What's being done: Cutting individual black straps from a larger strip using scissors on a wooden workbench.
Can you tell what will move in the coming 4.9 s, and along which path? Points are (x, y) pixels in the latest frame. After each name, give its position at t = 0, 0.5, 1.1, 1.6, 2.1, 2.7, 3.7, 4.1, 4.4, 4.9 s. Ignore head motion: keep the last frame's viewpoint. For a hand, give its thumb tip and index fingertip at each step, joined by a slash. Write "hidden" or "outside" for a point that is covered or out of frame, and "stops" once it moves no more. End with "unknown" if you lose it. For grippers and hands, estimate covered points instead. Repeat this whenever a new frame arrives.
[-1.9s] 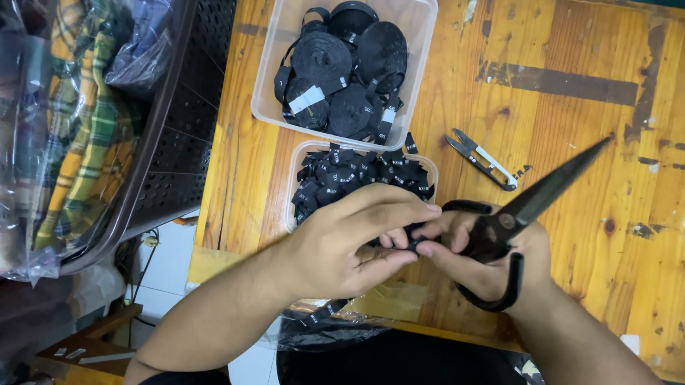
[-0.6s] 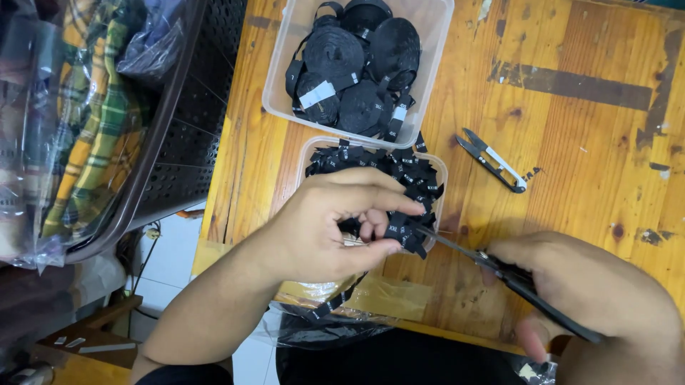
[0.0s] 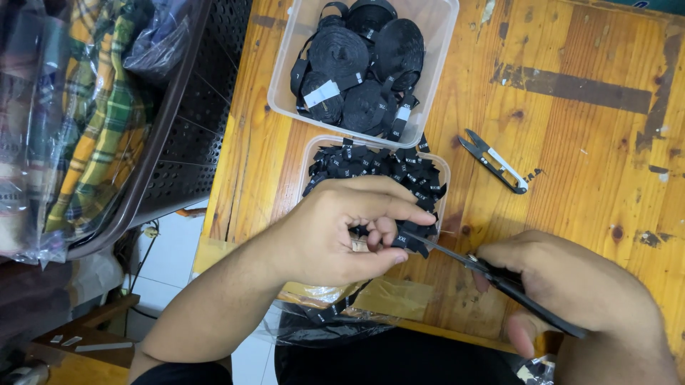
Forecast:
large black-handled scissors: (474, 263) (472, 262) (481, 248) (482, 238) (478, 247) (467, 248) (464, 250) (471, 245) (476, 236) (542, 232)
long black label strip: (354, 291) (355, 290) (349, 272) (350, 269) (340, 278) (341, 283) (339, 285) (335, 285) (324, 282) (318, 292)
small cut black label: hidden hidden hidden hidden hidden hidden (258, 243) (261, 247) (287, 269) (336, 261)
left hand: (406, 252)/(428, 223) (406, 252)/(432, 223) (386, 210)/(417, 175) (402, 207)/(402, 199) (404, 230)/(425, 196) (402, 236)/(419, 204) (397, 236)/(419, 210) (397, 232)/(419, 200) (380, 196)/(404, 181) (408, 185)/(415, 190)
right hand: (505, 350)/(499, 295) (484, 345)/(494, 295) (490, 340)/(510, 282) (485, 333)/(518, 267) (491, 353)/(507, 275) (490, 342)/(494, 278) (475, 326)/(489, 281) (503, 341)/(496, 276) (474, 325)/(491, 265) (461, 250)/(483, 229)

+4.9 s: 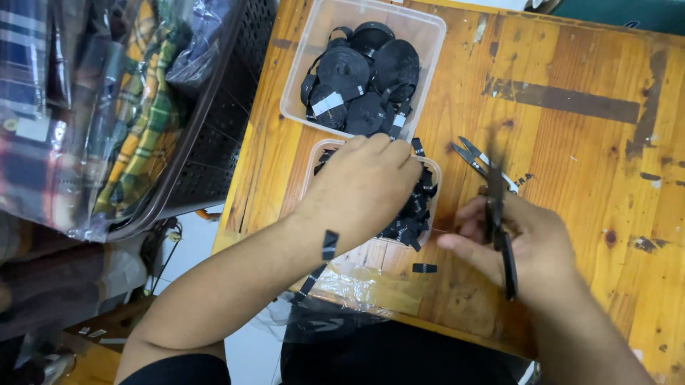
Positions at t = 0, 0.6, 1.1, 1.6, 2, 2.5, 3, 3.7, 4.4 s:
large black-handled scissors: (497, 212) (460, 223) (524, 238) (488, 230) stops
long black label strip: (315, 276) (319, 271) (330, 279) (340, 286) (348, 292) stops
small clear tub of cut labels: (375, 195) (375, 195) (375, 195) (375, 195) (375, 195) (372, 192) (364, 208) (361, 211) (370, 208)
small cut black label: (425, 267) (425, 267) (425, 267) (425, 267) (414, 247) hidden hidden hidden hidden
small cut black label: (330, 245) (387, 254) (387, 254) (386, 249) (387, 248) hidden hidden hidden hidden
left hand: (394, 179)/(400, 183) (402, 191)/(402, 182) (382, 290)/(361, 287) (383, 260)/(382, 251) (379, 266)/(377, 256) (332, 188)/(325, 166) (310, 194)/(306, 171) (269, 197)/(281, 176) (294, 212)/(293, 186)
right hand: (442, 240)/(464, 222) (391, 237)/(414, 220) (506, 256)/(545, 280) (442, 285)/(448, 260) (428, 270)/(431, 264) (435, 165)/(437, 142) (424, 152)/(414, 137) (417, 177)/(423, 182) (450, 218)/(459, 192)

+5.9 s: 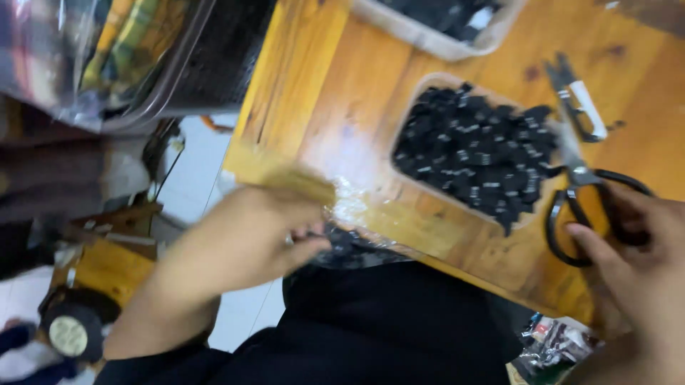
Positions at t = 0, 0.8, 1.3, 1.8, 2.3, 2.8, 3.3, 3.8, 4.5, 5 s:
large black-handled scissors: (580, 174) outside outside (623, 131) (635, 138) (676, 127) (635, 205) (608, 210) (596, 203) (577, 206)
long black label strip: (336, 237) (348, 220) (407, 195) (415, 206) (432, 206) (428, 202) (420, 210) (420, 213) (411, 219) (413, 216)
left hand: (327, 251)/(313, 241) (480, 143)/(496, 146) (573, 113)/(650, 85) (563, 119)/(532, 119) (573, 93)/(547, 129) (572, 110)/(594, 92) (537, 145)/(604, 94) (537, 159)/(608, 111) (528, 162)/(600, 117) (524, 164)/(594, 119)
right hand: (568, 224)/(591, 185) (616, 249)/outside (606, 151)/outside (525, 148)/(593, 86) (525, 157)/(601, 91) (555, 142)/(625, 81) (663, 300)/(583, 177) (609, 326)/(568, 199) (635, 267)/(565, 210) (558, 276)/(565, 213)

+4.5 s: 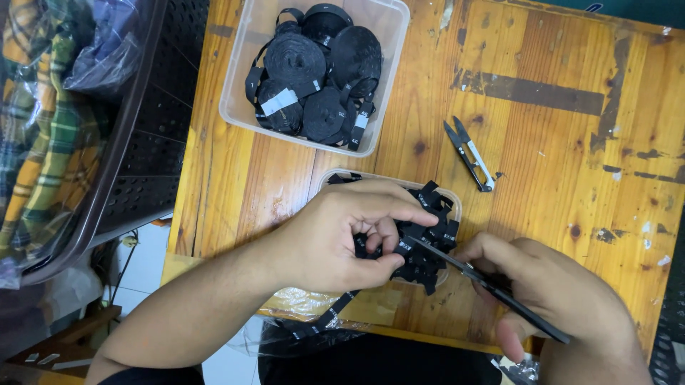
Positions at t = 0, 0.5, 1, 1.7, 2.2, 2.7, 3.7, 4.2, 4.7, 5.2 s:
large black-handled scissors: (471, 273) (468, 268) (478, 259) (506, 246) (475, 268) (471, 271) (469, 268) (485, 251) (483, 272) (467, 271)
long black label strip: (341, 304) (342, 300) (346, 295) (349, 297) (335, 299) (331, 301) (330, 302) (332, 295) (322, 298) (323, 300)
left hand: (402, 258)/(434, 223) (400, 259)/(431, 224) (376, 247)/(422, 208) (395, 214)/(407, 210) (400, 245)/(421, 218) (396, 250)/(424, 224) (394, 256)/(426, 225) (392, 239)/(408, 213) (392, 247)/(415, 211) (395, 252)/(421, 224)
right hand: (505, 332)/(460, 273) (469, 336)/(465, 272) (502, 274)/(475, 256) (515, 317)/(472, 232) (529, 358)/(461, 274) (511, 351)/(447, 263) (473, 329)/(441, 271) (513, 329)/(459, 242) (480, 347)/(466, 265) (507, 362)/(448, 263)

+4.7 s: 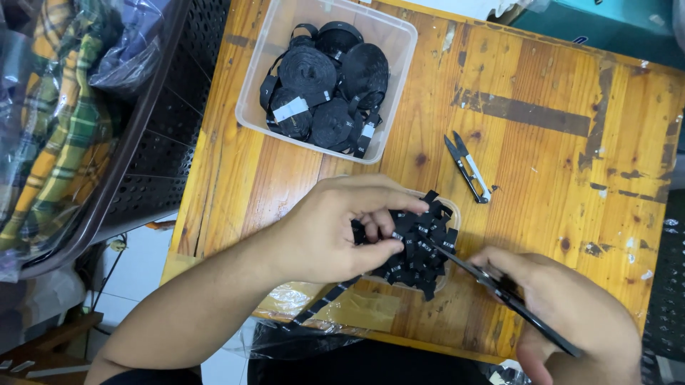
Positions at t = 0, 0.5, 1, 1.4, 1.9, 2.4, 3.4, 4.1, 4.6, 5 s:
large black-handled scissors: (482, 277) (467, 275) (463, 276) (461, 274) (476, 271) (470, 276) (464, 279) (471, 273) (487, 271) (467, 277)
left hand: (400, 247)/(424, 212) (402, 252)/(429, 225) (403, 259)/(430, 226) (401, 261)/(432, 226) (395, 232)/(396, 230) (396, 263)/(424, 225) (400, 269)/(426, 227) (384, 250)/(411, 222) (391, 245)/(413, 218) (390, 260)/(425, 232)
right hand: (478, 350)/(464, 271) (507, 358)/(448, 268) (509, 355)/(444, 268) (465, 346)/(450, 273) (537, 345)/(463, 279) (489, 379)/(454, 276) (481, 369)/(446, 273) (482, 372)/(457, 273) (523, 355)/(463, 262) (491, 381)/(446, 273)

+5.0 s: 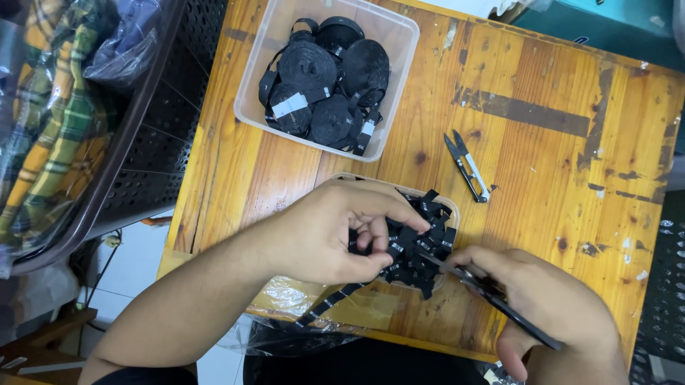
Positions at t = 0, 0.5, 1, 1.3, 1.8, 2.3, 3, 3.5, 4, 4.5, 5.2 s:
large black-handled scissors: (467, 277) (464, 274) (458, 274) (460, 272) (472, 266) (477, 271) (470, 277) (463, 273) (463, 272) (461, 267) (477, 262)
long black label strip: (334, 298) (339, 300) (339, 301) (340, 302) (338, 293) (345, 293) (347, 301) (346, 302) (347, 302) (347, 301) (344, 286)
left hand: (392, 259)/(427, 232) (393, 262)/(430, 232) (393, 262)/(429, 234) (393, 262)/(430, 235) (376, 243)/(403, 223) (390, 241)/(418, 218) (391, 262)/(426, 230) (393, 265)/(427, 231) (392, 263)/(428, 231) (387, 262)/(430, 232) (388, 218)/(401, 232)
right hand: (490, 381)/(445, 272) (511, 353)/(440, 267) (479, 351)/(443, 266) (459, 345)/(446, 274) (473, 360)/(452, 260) (532, 355)/(456, 273) (496, 379)/(452, 273) (487, 360)/(449, 272) (468, 355)/(448, 269) (462, 340)/(456, 266) (514, 339)/(459, 264)

